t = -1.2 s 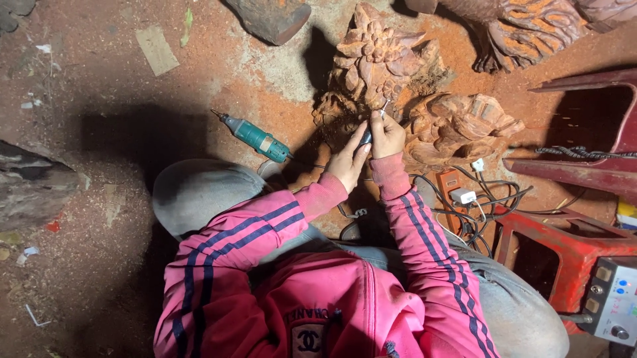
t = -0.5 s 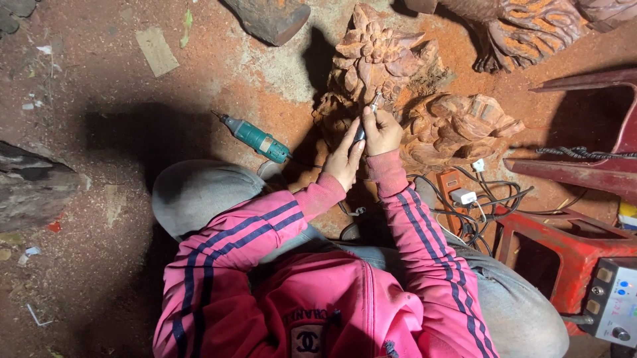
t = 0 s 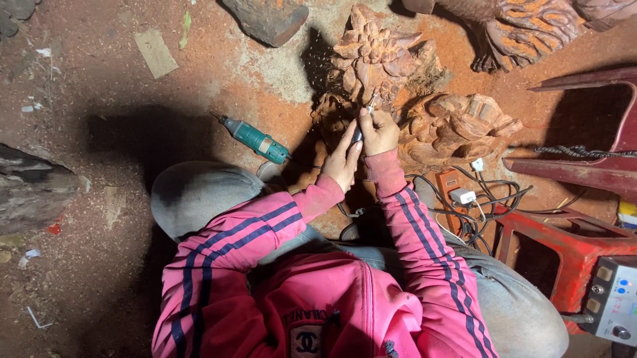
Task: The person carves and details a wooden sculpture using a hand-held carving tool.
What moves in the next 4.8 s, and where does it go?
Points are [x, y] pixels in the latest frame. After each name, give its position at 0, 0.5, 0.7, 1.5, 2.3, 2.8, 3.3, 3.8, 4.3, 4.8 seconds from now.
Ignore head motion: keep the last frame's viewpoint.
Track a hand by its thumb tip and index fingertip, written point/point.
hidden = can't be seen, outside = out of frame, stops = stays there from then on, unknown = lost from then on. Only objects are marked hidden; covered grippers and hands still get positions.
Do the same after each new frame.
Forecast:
dark pen-style rotary carving tool: [359, 128] [357, 129] [358, 130] [359, 129] [358, 129] [349, 131] [333, 128] [342, 130] [364, 123] [369, 124]
left hand: [356, 144]/[355, 125] [356, 142]/[352, 124] [357, 144]/[354, 125] [358, 143]/[355, 123] [356, 143]/[352, 124] [347, 144]/[341, 127] [336, 130]/[329, 109] [347, 139]/[344, 119] [362, 138]/[358, 118] [365, 140]/[363, 118]
right hand: [364, 112]/[364, 129] [361, 110]/[362, 129] [363, 112]/[364, 129] [364, 111]/[364, 129] [362, 111]/[363, 129] [348, 112]/[351, 125] [328, 106]/[337, 119] [336, 113]/[342, 124] [365, 106]/[365, 125] [374, 107]/[372, 123]

